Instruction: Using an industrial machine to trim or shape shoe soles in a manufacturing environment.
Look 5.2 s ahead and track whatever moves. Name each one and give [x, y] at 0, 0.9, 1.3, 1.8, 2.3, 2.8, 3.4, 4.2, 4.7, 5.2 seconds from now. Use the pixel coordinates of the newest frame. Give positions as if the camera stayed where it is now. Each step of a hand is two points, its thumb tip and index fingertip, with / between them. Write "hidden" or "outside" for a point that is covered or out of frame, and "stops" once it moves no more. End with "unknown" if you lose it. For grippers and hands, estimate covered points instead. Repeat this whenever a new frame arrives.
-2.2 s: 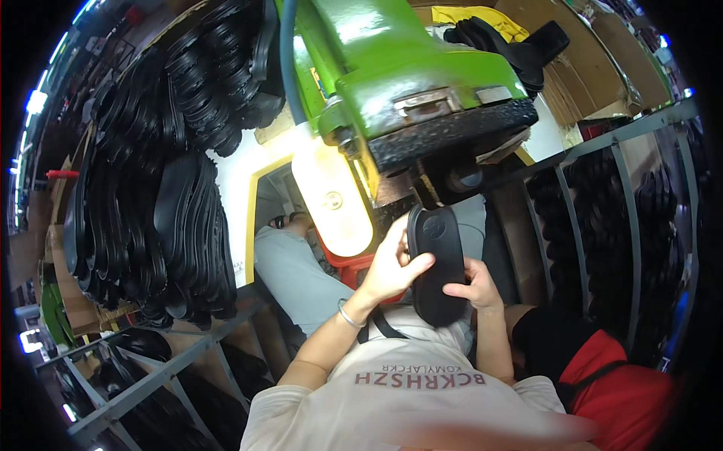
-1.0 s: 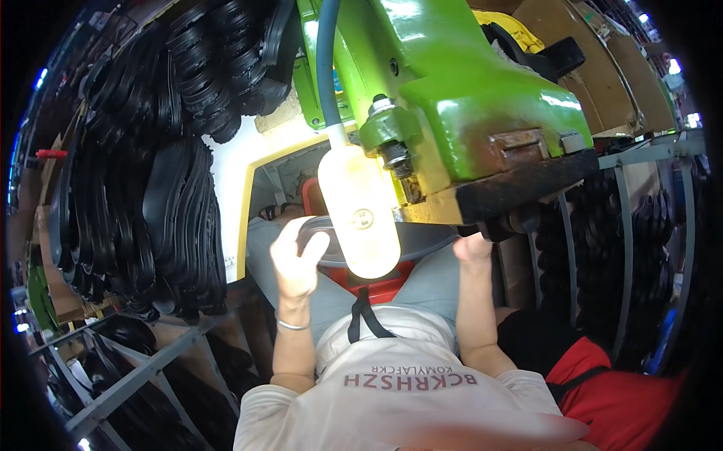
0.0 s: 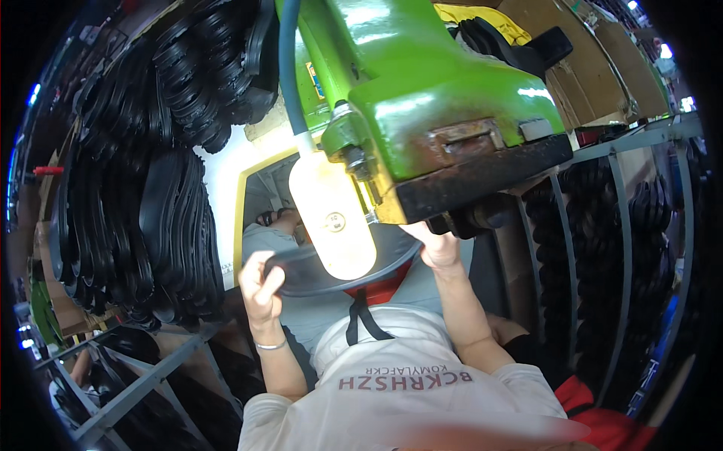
black shoe sole: [339, 271] [382, 262] [403, 248] [395, 255] [379, 263] [369, 263] [401, 262] [393, 244] [392, 243] [378, 261]
left hand: [282, 268]/[277, 254] [399, 252]/[397, 236] [417, 246]/[395, 238] [394, 236]/[385, 223] [379, 239]/[363, 234] [361, 229]/[363, 223] [390, 225]/[383, 224] [331, 246]/[322, 233] [331, 237]/[328, 231] [357, 291]/[348, 285]
right hand: [400, 224]/[411, 198] [403, 250]/[410, 224] [475, 174]/[469, 180] [431, 216]/[432, 197] [395, 219]/[403, 206] [408, 216]/[419, 211] [394, 305]/[390, 280] [439, 208]/[449, 195] [461, 204]/[462, 195] [383, 220]/[397, 200]

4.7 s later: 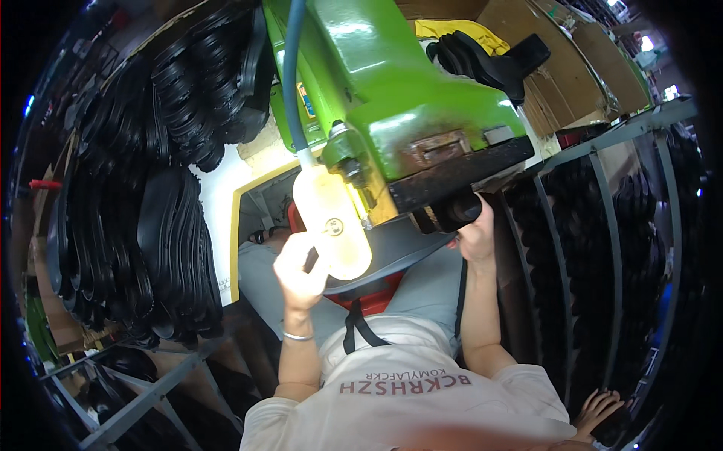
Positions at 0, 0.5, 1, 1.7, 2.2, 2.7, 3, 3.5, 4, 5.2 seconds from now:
black shoe sole: [386, 250] [373, 269] [489, 194] [407, 80] [400, 79] [400, 79] [400, 79] [400, 79] hidden hidden
stack of black shoe soles: [480, 63] [480, 63] [480, 63] [480, 63] [486, 79] [521, 81] [496, 86] [520, 101] [527, 103] [527, 103]
black shoe sole: hidden hidden hidden hidden hidden hidden hidden hidden [159, 73] [423, 267]
left hand: [327, 249]/[324, 242] [354, 302]/[344, 296] [384, 276]/[381, 265] [360, 259]/[360, 258] [356, 256]/[356, 255] [355, 258]/[355, 259] [365, 260]/[364, 261] [238, 144]/[237, 139] [170, 81]/[158, 54] [413, 234]/[408, 227]
right hand: [449, 210]/[450, 203] [376, 230]/[388, 210] [544, 189]/[538, 185] [406, 108]/[399, 117] [476, 59]/[494, 59] [431, 44]/[440, 37] [418, 47]/[435, 54] [449, 71]/[469, 75] [429, 138]/[432, 126] [423, 313]/[420, 278]

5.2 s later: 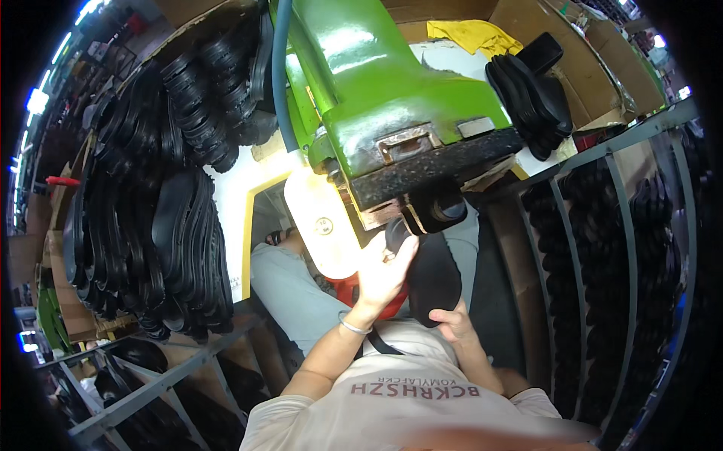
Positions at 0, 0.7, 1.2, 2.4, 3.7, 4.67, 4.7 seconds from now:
black shoe sole: [429, 271] [420, 245] [361, 250] [400, 251] [384, 277] [414, 248] [405, 248]
left hand: [417, 237]/[412, 230] [378, 247]/[372, 235] [317, 287]/[311, 273] [385, 251]/[357, 221] [366, 245]/[362, 239] [376, 246]/[365, 235] [373, 248]/[363, 234]
right hand: [430, 317]/[427, 282] [487, 234]/[489, 213] [431, 224]/[434, 204] [491, 211]/[496, 191] [391, 257]/[396, 246] [488, 193]/[487, 185] [483, 186]/[482, 178]

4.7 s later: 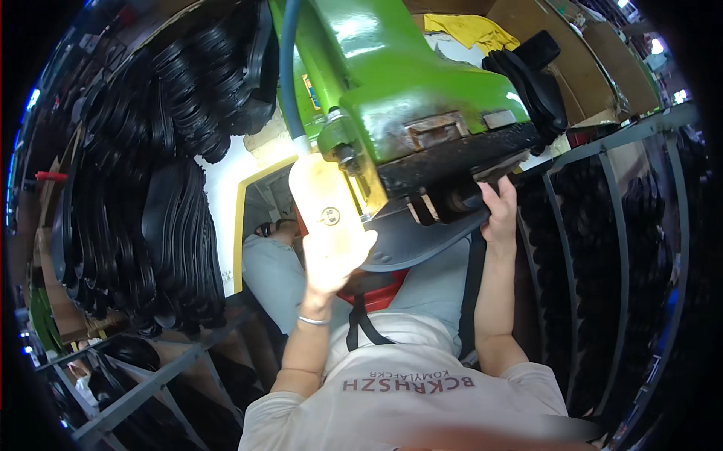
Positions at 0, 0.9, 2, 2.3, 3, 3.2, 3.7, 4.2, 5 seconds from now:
black shoe sole: [416, 240] [386, 248] [528, 161] [469, 65] [451, 61] stops
black shoe sole: hidden hidden hidden [202, 40] [236, 212] [324, 260] [405, 264] [402, 243] [412, 231]
left hand: [370, 239]/[359, 226] [357, 249]/[347, 235] [295, 190]/[284, 179] [219, 26]/[203, 20] [215, 207]/[199, 209] [313, 247]/[299, 242] [388, 230]/[372, 241] [356, 248]/[340, 228] [354, 238]/[345, 222]
right hand: [480, 179]/[479, 171] [446, 203]/[453, 187] [553, 162]/[563, 157] [440, 95]/[453, 91] [404, 112]/[409, 94] [383, 252]/[365, 229] [420, 298]/[418, 266] [472, 193]/[476, 171] [466, 178]/[469, 153]

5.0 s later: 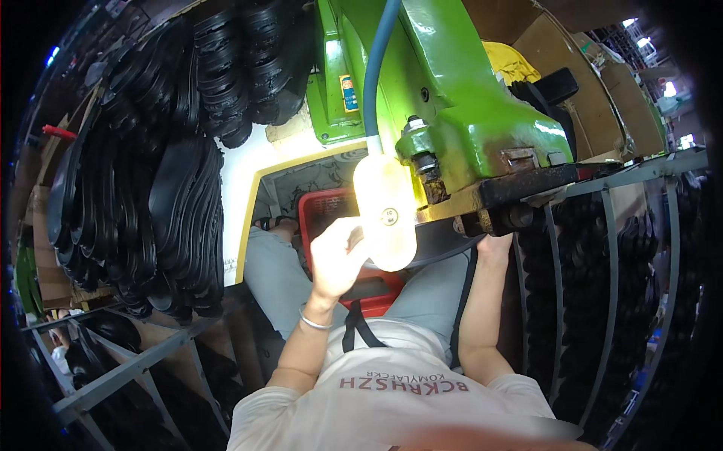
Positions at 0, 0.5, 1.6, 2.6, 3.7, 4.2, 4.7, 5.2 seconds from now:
black shoe sole: [429, 241] [435, 240] [422, 271] [360, 270] [471, 236] [490, 167] [440, 78] [435, 79]
left hand: [375, 240]/[368, 223] [381, 246]/[376, 233] [409, 236]/[404, 231] [311, 275]/[297, 267] [394, 249]/[384, 228] [421, 250]/[419, 239] [268, 130]/[262, 123] [275, 27]/[265, 12]
right hand: [483, 198]/[488, 175] [492, 194]/[495, 174] [399, 315]/[402, 277] [418, 234]/[422, 222] [508, 228]/[517, 220] [473, 188]/[479, 172] [419, 110]/[443, 97] [439, 139]/[451, 126]

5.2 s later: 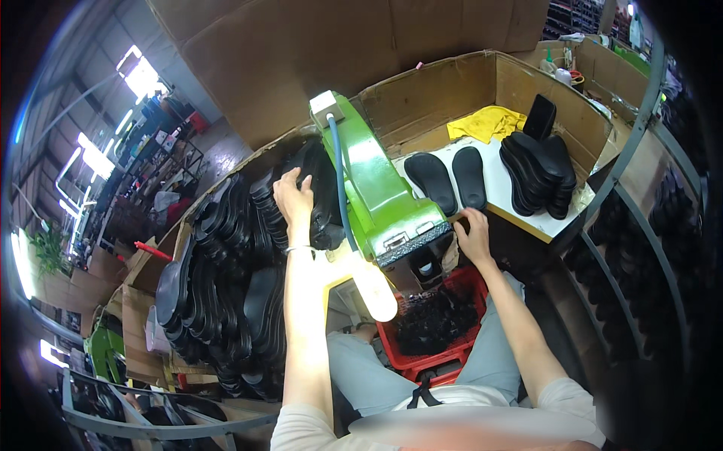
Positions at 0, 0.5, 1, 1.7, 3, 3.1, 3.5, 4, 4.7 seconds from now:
black shoe sole: [303, 178] [335, 327] [461, 329] [476, 322] [432, 341] [427, 337] [457, 339] [457, 315] [468, 304]
left hand: [308, 179]/[297, 169] [320, 349]/[316, 339] [448, 326]/[442, 314] [438, 316]/[432, 309] [419, 328]/[415, 320] [414, 327]/[410, 320] [429, 318]/[426, 313] [424, 320]/[419, 313] [420, 306]/[406, 297]
right hand: [457, 225]/[463, 211] [442, 297]/[419, 313] [482, 363]/[482, 342] [516, 308]/[523, 287] [437, 306]/[444, 295] [433, 310]/[439, 298] [470, 381]/[469, 365] [505, 254]/[504, 254] [522, 260]/[520, 252]

